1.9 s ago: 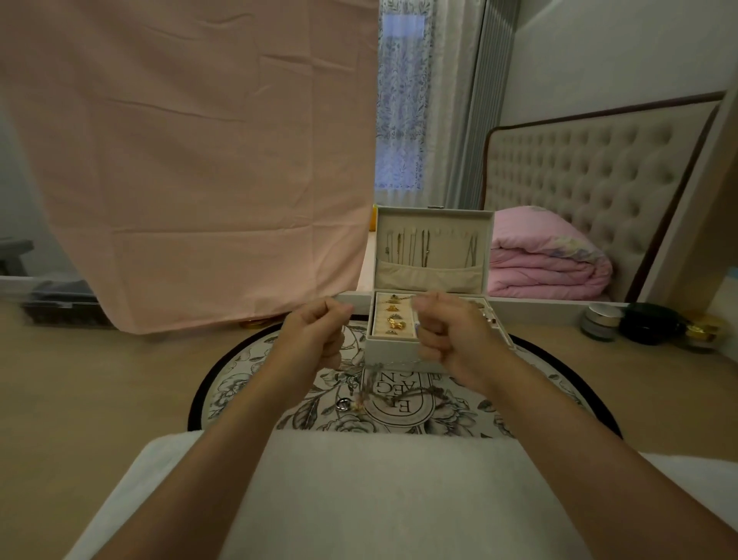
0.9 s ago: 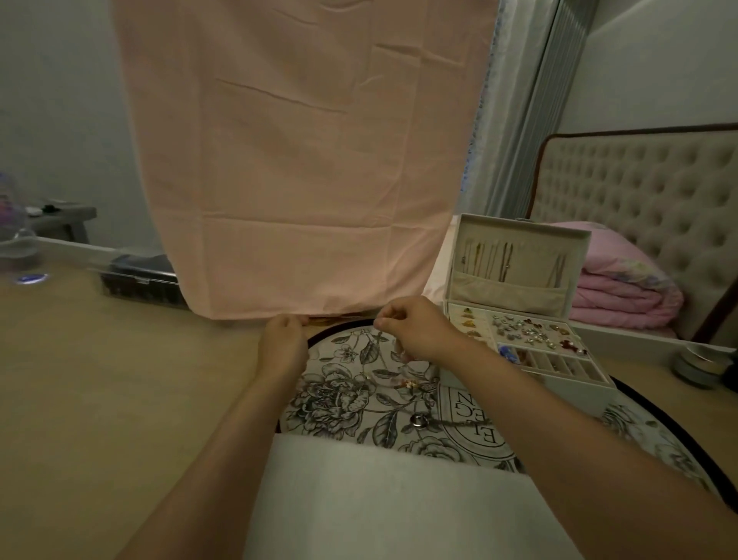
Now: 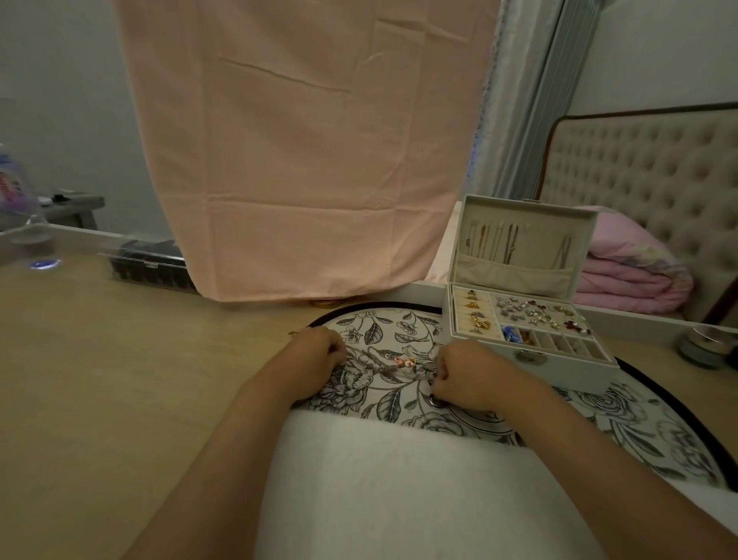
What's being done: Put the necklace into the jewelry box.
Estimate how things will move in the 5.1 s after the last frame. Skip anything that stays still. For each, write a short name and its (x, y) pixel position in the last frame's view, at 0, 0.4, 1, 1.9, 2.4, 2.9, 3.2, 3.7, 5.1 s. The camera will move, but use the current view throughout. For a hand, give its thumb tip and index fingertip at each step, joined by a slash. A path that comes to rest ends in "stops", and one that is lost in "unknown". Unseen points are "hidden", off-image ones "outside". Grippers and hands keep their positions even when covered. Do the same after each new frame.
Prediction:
thin necklace with gold and pink charms: (404, 363) (406, 367) (404, 370) (389, 367) (381, 368) (389, 378) (390, 379) (386, 376) (402, 358)
left hand: (342, 351)/(344, 360) (339, 364)/(323, 379) (358, 340)/(363, 352) (354, 347)/(358, 341) (351, 333)/(354, 348) (384, 380)/(378, 377) (380, 378)/(381, 387) (360, 348)/(357, 365) (366, 347)/(361, 369)
right hand: (434, 385)/(448, 390) (486, 381)/(483, 373) (409, 376)/(412, 384) (417, 352)/(419, 343) (433, 387)/(436, 389) (414, 382)/(412, 384) (410, 381)/(415, 385) (429, 370)/(434, 379) (448, 336)/(446, 343)

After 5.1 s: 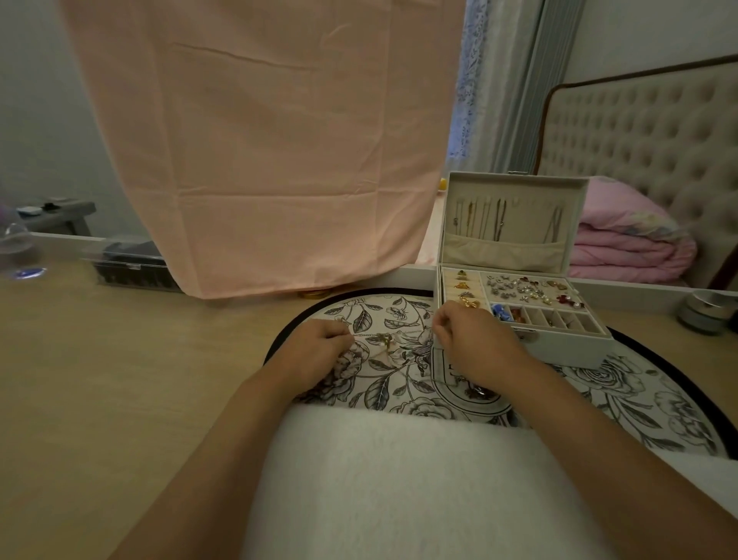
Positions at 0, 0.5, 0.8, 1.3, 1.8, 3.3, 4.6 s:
thin necklace with gold and pink charms: (389, 344) (383, 361) (380, 364) (382, 403) (390, 391) (403, 327) (402, 322)
left hand: (351, 335)/(347, 358) (363, 353)/(368, 349) (342, 350)/(347, 358) (348, 357)/(347, 364) (395, 403)/(396, 384) (395, 311)/(404, 313) (391, 316)/(407, 312)
right hand: (435, 319)/(434, 325) (395, 355)/(398, 352) (417, 364)/(420, 367) (420, 364)/(413, 360) (395, 380)/(397, 384) (412, 328)/(402, 314) (410, 317)/(411, 324)

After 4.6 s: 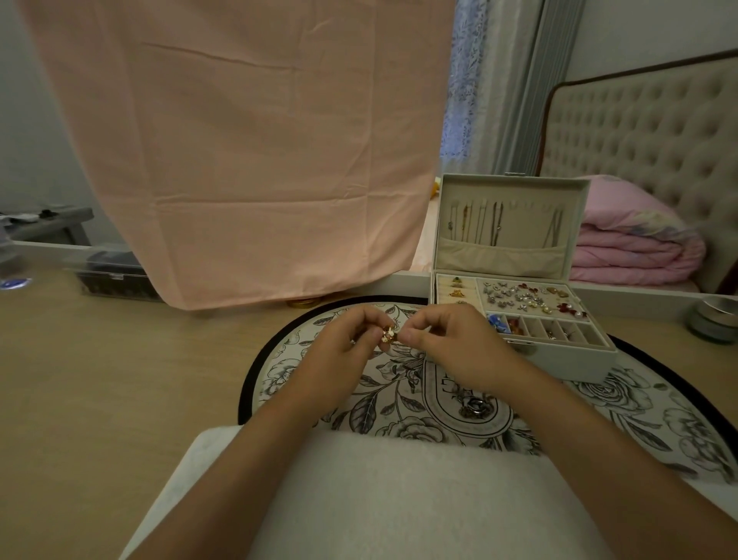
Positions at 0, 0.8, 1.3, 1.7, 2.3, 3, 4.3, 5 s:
thin necklace with gold and pink charms: (389, 336) (389, 337) (348, 360) hidden hidden (366, 358) stops
dark metal chain necklace: (475, 402) (475, 402) (490, 398) (492, 394) (479, 370) (487, 400) (538, 213) (511, 229)
left hand: (377, 330)/(394, 326) (378, 327)/(382, 330) (345, 329)/(342, 336) (433, 323)/(446, 309) (418, 341)/(399, 369) (477, 387)/(476, 385) (523, 172)/(524, 190) (501, 204)/(490, 229)
right hand: (398, 331)/(398, 339) (399, 330)/(396, 343) (442, 374)/(447, 378) (430, 348)/(432, 361) (497, 363)/(488, 371) (491, 400)/(483, 396) (554, 176)/(558, 178) (523, 199)/(527, 205)

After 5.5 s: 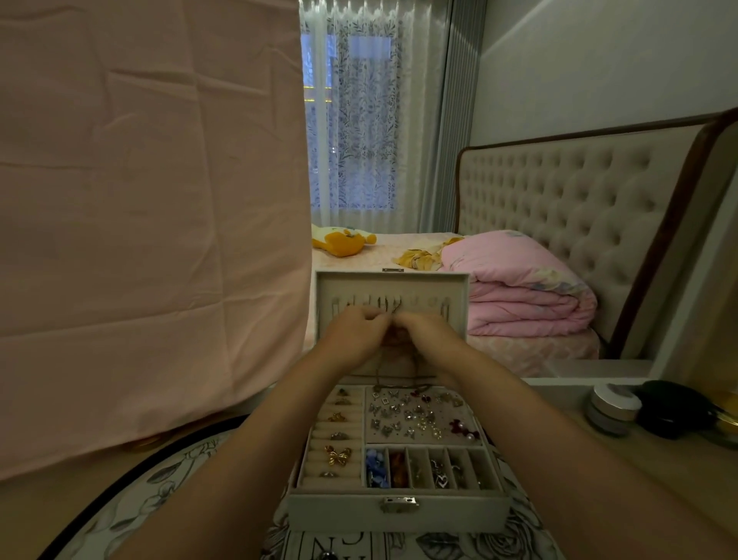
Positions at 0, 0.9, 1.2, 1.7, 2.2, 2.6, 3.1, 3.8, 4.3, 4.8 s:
thin necklace with gold and pink charms: (200, 547) (200, 547) (200, 547) (200, 547) (200, 547) (200, 547) (195, 554) outside outside outside
dark metal chain necklace: (395, 344) (396, 340) (396, 338) (394, 323) (396, 318) (395, 327) stops
left hand: (388, 315)/(398, 334) (401, 330)/(404, 341) (384, 334)/(390, 325) (385, 355)/(383, 344) (379, 360)/(383, 332) (256, 419)/(272, 412) outside/(185, 545) outside/(305, 531) (274, 557)/outside outside/(287, 545)
right hand: (388, 321)/(376, 331) (402, 353)/(405, 365) (394, 345)/(401, 360) (397, 310)/(391, 308) (392, 349)/(381, 342) (252, 473)/(244, 471) outside outside (311, 558)/outside (316, 522)/(313, 559)

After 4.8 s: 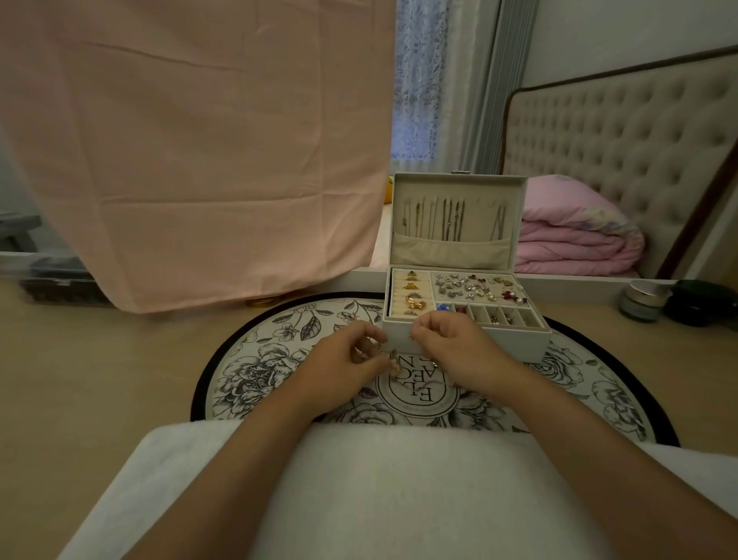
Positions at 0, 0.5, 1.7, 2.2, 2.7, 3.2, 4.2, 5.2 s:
thin necklace with gold and pink charms: (393, 365) (395, 351) (385, 352) (390, 358) (387, 358) (394, 378) (398, 374) (388, 379)
left hand: (387, 356)/(389, 342) (382, 340)/(391, 351) (379, 336)/(389, 342) (391, 335)/(377, 312) (389, 338)/(388, 333) (393, 352)/(396, 357) (389, 350)/(397, 373) (386, 356)/(391, 372)
right hand: (411, 326)/(411, 344) (413, 314)/(399, 333) (392, 351)/(380, 331) (395, 343)/(396, 341) (397, 342)/(395, 343) (394, 350)/(392, 361) (399, 351)/(393, 357) (391, 363)/(391, 372)

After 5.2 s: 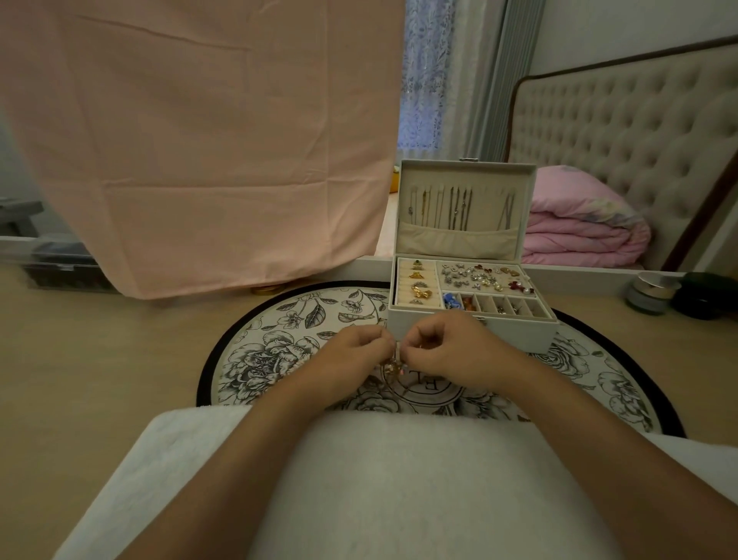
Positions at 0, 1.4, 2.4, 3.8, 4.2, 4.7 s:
thin necklace with gold and pink charms: (394, 367) (422, 339) (399, 332) (397, 336) (393, 330) (369, 308)
left hand: (393, 344)/(398, 360) (410, 330)/(411, 326) (400, 327)/(398, 346) (393, 323)/(397, 336) (381, 316)/(389, 331) (356, 298)/(371, 312)
right hand: (397, 352)/(398, 361) (411, 304)/(403, 330) (405, 318)/(402, 316) (404, 338)/(399, 334) (409, 314)/(404, 326) (428, 337)/(439, 354)

